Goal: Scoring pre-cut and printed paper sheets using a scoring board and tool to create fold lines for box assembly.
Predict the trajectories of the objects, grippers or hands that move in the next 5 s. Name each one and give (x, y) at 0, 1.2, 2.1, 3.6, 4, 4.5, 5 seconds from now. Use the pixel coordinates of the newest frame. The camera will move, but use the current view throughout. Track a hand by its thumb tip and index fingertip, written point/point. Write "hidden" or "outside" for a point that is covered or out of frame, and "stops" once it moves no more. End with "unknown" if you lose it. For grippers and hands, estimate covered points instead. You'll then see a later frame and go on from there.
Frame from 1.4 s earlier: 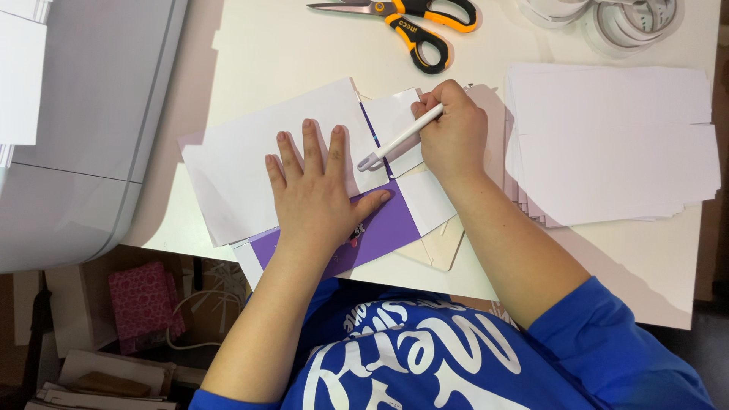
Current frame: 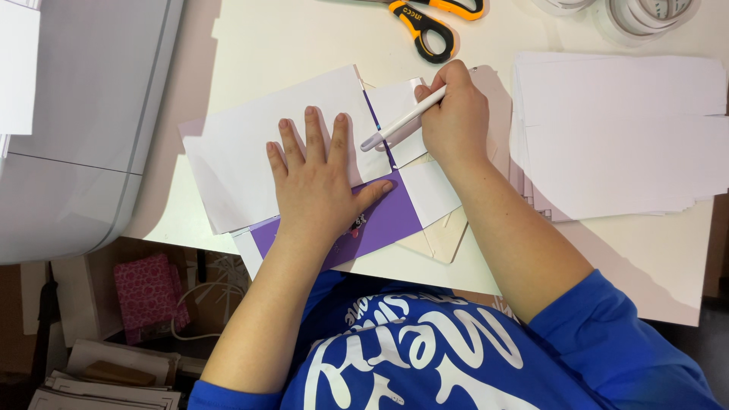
white scoring stylus: (408, 116) (474, 196) (433, 88) (456, 200) (469, 187) (465, 209) (502, 237)
left hand: (393, 190)/(340, 122) (391, 188)/(339, 121) (361, 170)/(341, 127) (377, 164)/(347, 113) (391, 182)/(345, 116) stops
right hand: (424, 96)/(439, 100) (467, 173)/(482, 179) (373, 95)/(387, 95) (404, 187)/(411, 197) (410, 180)/(420, 187) (411, 196)/(423, 207) (438, 242)/(451, 252)

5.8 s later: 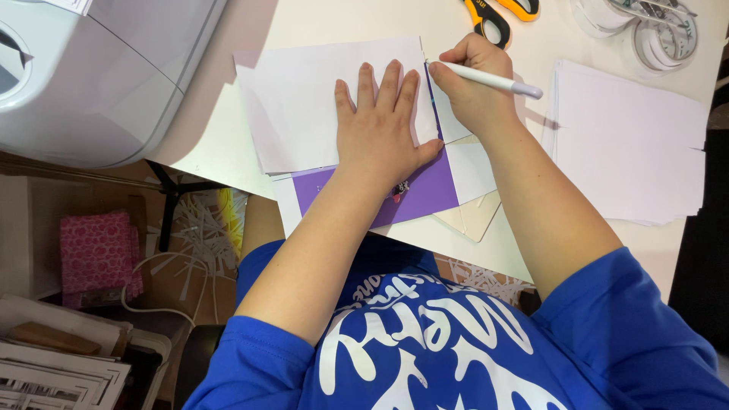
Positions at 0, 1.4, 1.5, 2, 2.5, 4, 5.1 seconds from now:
white scoring stylus: (485, 77) (521, 225) (525, 234) (499, 177) (472, 181) (522, 147) (475, 181)
white box sheet with purple print: (367, 131) (368, 136) (368, 136) (375, 136) (377, 140) (418, 100) (418, 99)
left hand: (443, 148)/(412, 77) (442, 148)/(412, 78) (443, 147)/(413, 77) (454, 145)/(416, 82) (385, 96)/(398, 88) (414, 126)/(373, 118) (303, 65)/(384, 12)
right hand: (437, 73)/(446, 73) (466, 202)/(472, 210) (469, 214)/(479, 224) (465, 155)/(464, 143) (444, 159)/(444, 149) (459, 112)/(488, 95) (430, 134)/(450, 123)

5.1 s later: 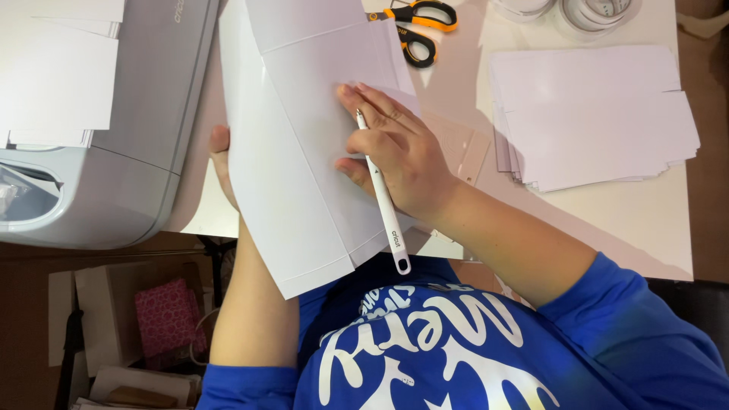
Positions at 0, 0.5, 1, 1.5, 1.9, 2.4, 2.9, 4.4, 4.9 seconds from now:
white scoring stylus: (383, 194) (460, 161) (460, 170) (515, 166) (631, 176) (647, 158) (593, 154) (370, 257) (421, 233)
white box sheet with purple print: (321, 142) (341, 146) (348, 144) (398, 165) (567, 128) (615, 124) (592, 118) (599, 116) (599, 116)
glossy white pre-cut box sheet: (55, 80) (55, 80) (55, 80) (55, 80) (55, 80) hidden hidden (105, 79) (270, 107)
left hand: (226, 144)/(281, 87) (251, 143)/(288, 99) (282, 153)/(281, 135) (297, 126)/(347, 127) (384, 165)/(374, 135) (420, 212)/(423, 187) (414, 219)/(422, 195) (280, 140)/(283, 118) (402, 176)/(390, 134)
right hand: (331, 167)/(348, 154) (410, 139)/(439, 116) (431, 153)/(444, 136) (471, 143)/(490, 131) (637, 151)/(662, 157) (689, 154)/(685, 170) (611, 148)/(622, 163) (335, 237)/(340, 217) (358, 162)/(356, 134)

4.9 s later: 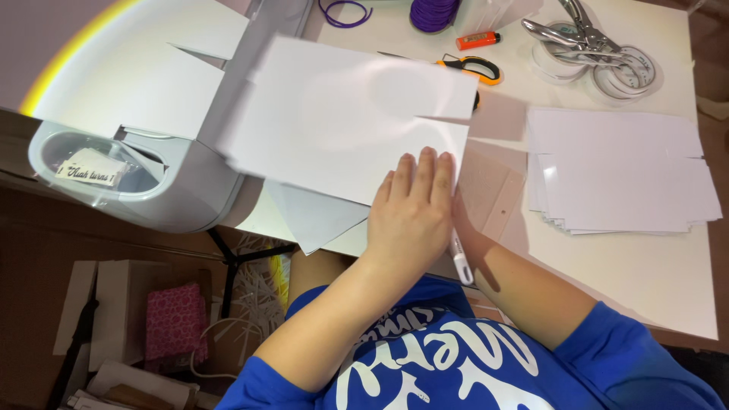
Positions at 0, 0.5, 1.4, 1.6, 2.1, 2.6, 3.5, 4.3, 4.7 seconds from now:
white scoring stylus: (459, 253) (560, 159) (464, 162) (466, 172) (467, 170) (467, 177) (445, 167) stops
glossy white pre-cut box sheet: (353, 125) (440, 143) (412, 198) (413, 196) (406, 187) (401, 181) stops
left hand: (452, 197)/(446, 161) (442, 239)/(433, 181) (421, 229)/(408, 187) (416, 218)/(397, 180) (468, 291)/(476, 219) (460, 269)/(459, 211) (447, 236)/(431, 184) (454, 199)/(428, 154) (452, 198)/(428, 153)
right hand: (411, 182)/(410, 160) (515, 130)/(523, 123) (455, 145)/(459, 131) (456, 155)/(455, 137) (457, 153)/(460, 145) (453, 161)/(458, 147) (441, 164)/(454, 145) (438, 158)/(452, 144) (439, 156)/(452, 144)

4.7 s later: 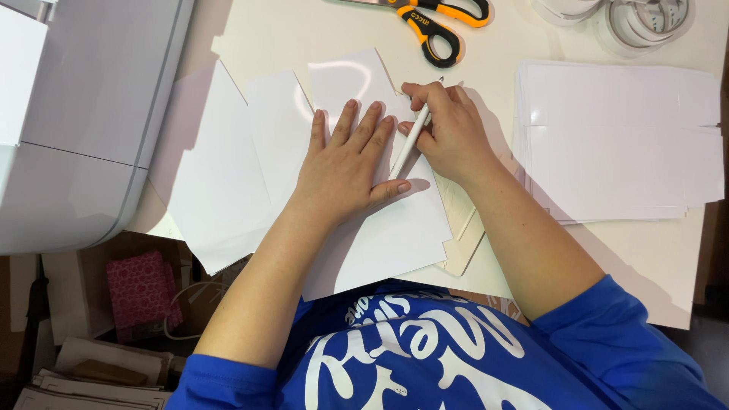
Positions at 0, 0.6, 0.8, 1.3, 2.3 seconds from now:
white scoring stylus: (411, 139) (409, 147) (409, 146) (410, 146) (470, 223)
left hand: (417, 191)/(390, 125) (391, 149)/(385, 111) (387, 147)/(385, 108) (388, 146)/(385, 103) (414, 183)/(387, 103)
right hand: (404, 131)/(420, 115) (405, 133)/(425, 122) (405, 134)/(426, 120) (410, 134)/(411, 97) (454, 212)/(442, 165)

